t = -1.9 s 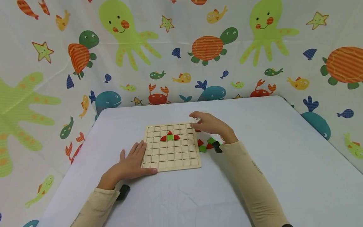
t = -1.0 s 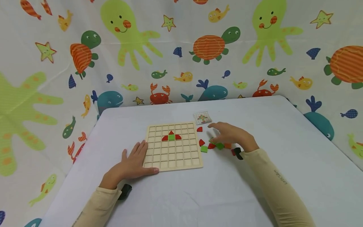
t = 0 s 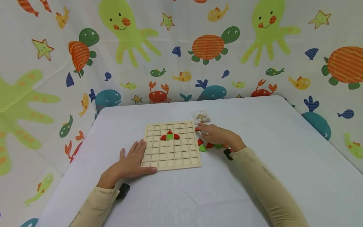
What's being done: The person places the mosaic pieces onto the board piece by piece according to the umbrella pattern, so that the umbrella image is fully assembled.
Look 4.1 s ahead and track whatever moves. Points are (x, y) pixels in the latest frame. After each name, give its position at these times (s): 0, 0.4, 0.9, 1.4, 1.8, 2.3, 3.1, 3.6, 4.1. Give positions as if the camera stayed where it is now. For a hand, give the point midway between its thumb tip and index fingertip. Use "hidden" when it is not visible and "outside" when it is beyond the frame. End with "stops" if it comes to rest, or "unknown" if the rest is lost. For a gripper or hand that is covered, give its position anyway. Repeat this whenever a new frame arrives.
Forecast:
red quarter-circle mosaic piece: (197, 129) (199, 130) (201, 132) (200, 132) (201, 132) (199, 127) (177, 132) (157, 131) (155, 140)
right hand: (195, 133) (195, 136) (197, 134) (197, 135) (197, 133) (196, 127) (175, 131) (155, 130) (152, 138)

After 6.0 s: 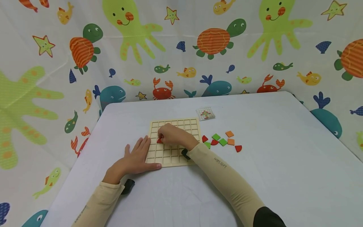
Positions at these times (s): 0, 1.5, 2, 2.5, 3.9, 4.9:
green square mosaic piece: (216, 137) (216, 137) (216, 137) (216, 137) hidden (211, 127)
right hand: (156, 140) (160, 125) (189, 122) (204, 127) (212, 139) (206, 125)

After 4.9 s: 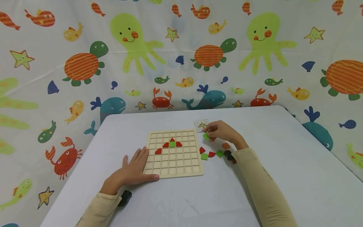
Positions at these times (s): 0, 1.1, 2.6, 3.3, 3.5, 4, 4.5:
green square mosaic piece: (207, 136) (174, 122) (165, 149) stops
right hand: (203, 134) (172, 121) (163, 146) (164, 146) (163, 145) (161, 145) (159, 145)

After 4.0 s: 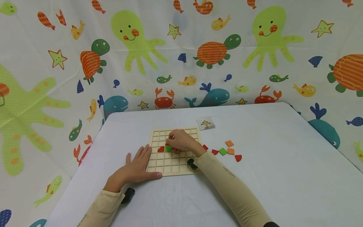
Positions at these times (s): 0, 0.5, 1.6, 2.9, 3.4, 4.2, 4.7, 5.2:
orange square mosaic piece: hidden hidden (230, 144) (230, 144) (230, 143) (233, 138) (236, 137) (229, 133)
right hand: (164, 144) (162, 145) (198, 126) (225, 143) (226, 144) (231, 140) (234, 137) (226, 131)

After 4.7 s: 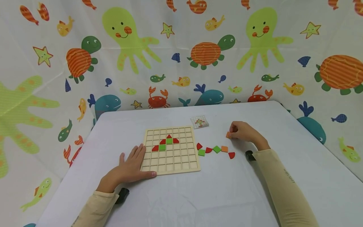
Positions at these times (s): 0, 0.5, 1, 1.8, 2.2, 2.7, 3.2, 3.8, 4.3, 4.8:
orange square mosaic piece: (229, 135) (222, 131) (202, 129) (176, 135) (173, 142) (170, 145) stops
right hand: (227, 135) (219, 130) (199, 127) (173, 134) (169, 140) (167, 144) (166, 145) (165, 146) (165, 148) (170, 143)

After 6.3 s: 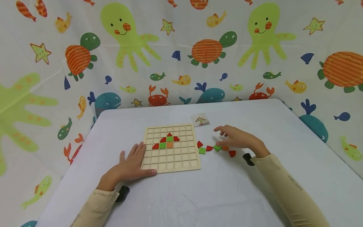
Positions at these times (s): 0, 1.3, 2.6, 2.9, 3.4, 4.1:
green square mosaic piece: (217, 148) (216, 147) (206, 136) (198, 135) (184, 136) (177, 141)
right hand: (212, 139) (213, 149) (204, 135) (195, 134) (181, 134) (173, 140)

